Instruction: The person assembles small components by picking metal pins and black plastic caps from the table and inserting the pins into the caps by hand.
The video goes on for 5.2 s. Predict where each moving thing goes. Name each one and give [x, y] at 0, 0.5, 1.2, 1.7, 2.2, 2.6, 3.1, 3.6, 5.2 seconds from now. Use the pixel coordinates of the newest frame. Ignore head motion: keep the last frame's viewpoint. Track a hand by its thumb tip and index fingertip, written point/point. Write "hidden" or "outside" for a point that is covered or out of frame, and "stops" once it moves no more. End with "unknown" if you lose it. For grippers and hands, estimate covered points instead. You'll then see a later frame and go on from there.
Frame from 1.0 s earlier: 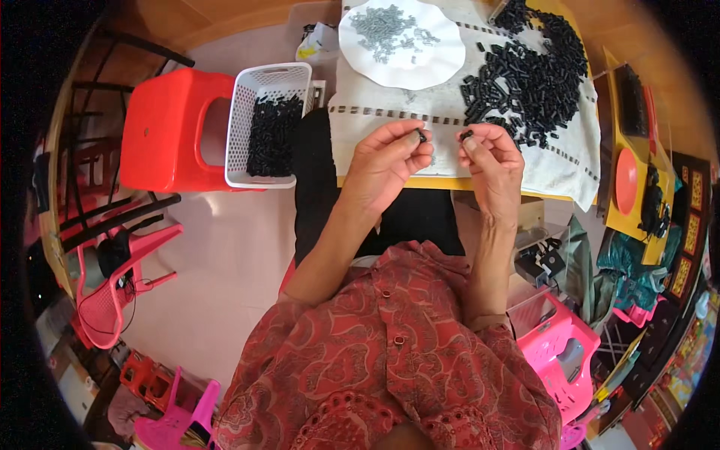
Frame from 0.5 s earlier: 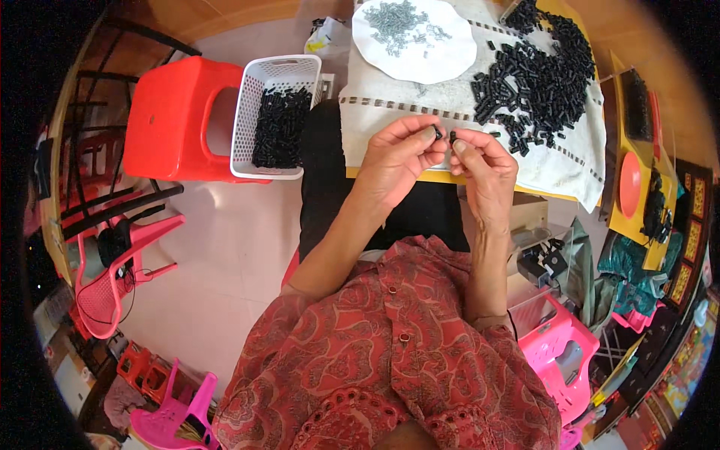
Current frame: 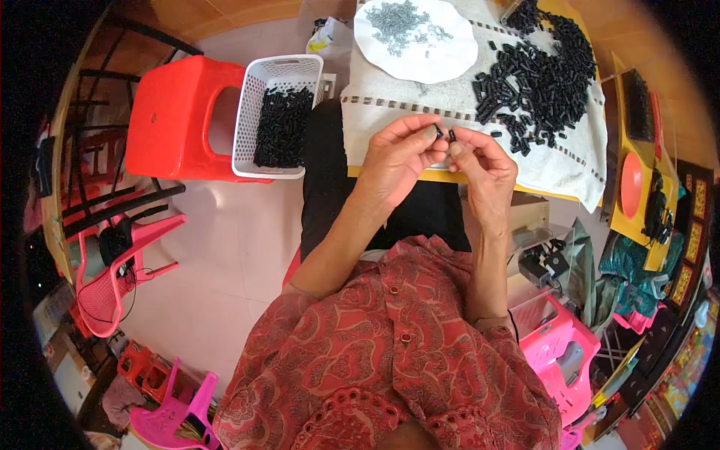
right hand: [455, 147]/[455, 132] [452, 151]/[454, 140] [449, 145]/[453, 139] [446, 145]/[452, 141] [449, 147]/[454, 144] [446, 145]/[452, 144] [445, 145]/[451, 144] [443, 145]/[450, 137] [440, 148]/[450, 143]

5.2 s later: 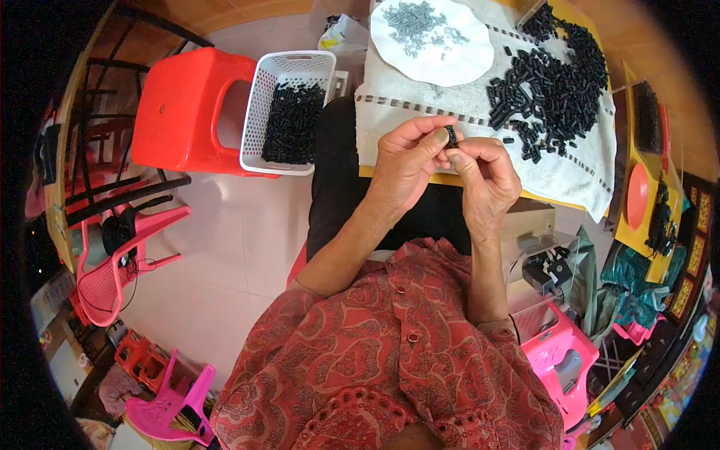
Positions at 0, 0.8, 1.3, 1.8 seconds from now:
left hand: [439, 133]/[451, 119] [447, 148]/[462, 121] [453, 168]/[460, 126] [457, 178]/[460, 131]

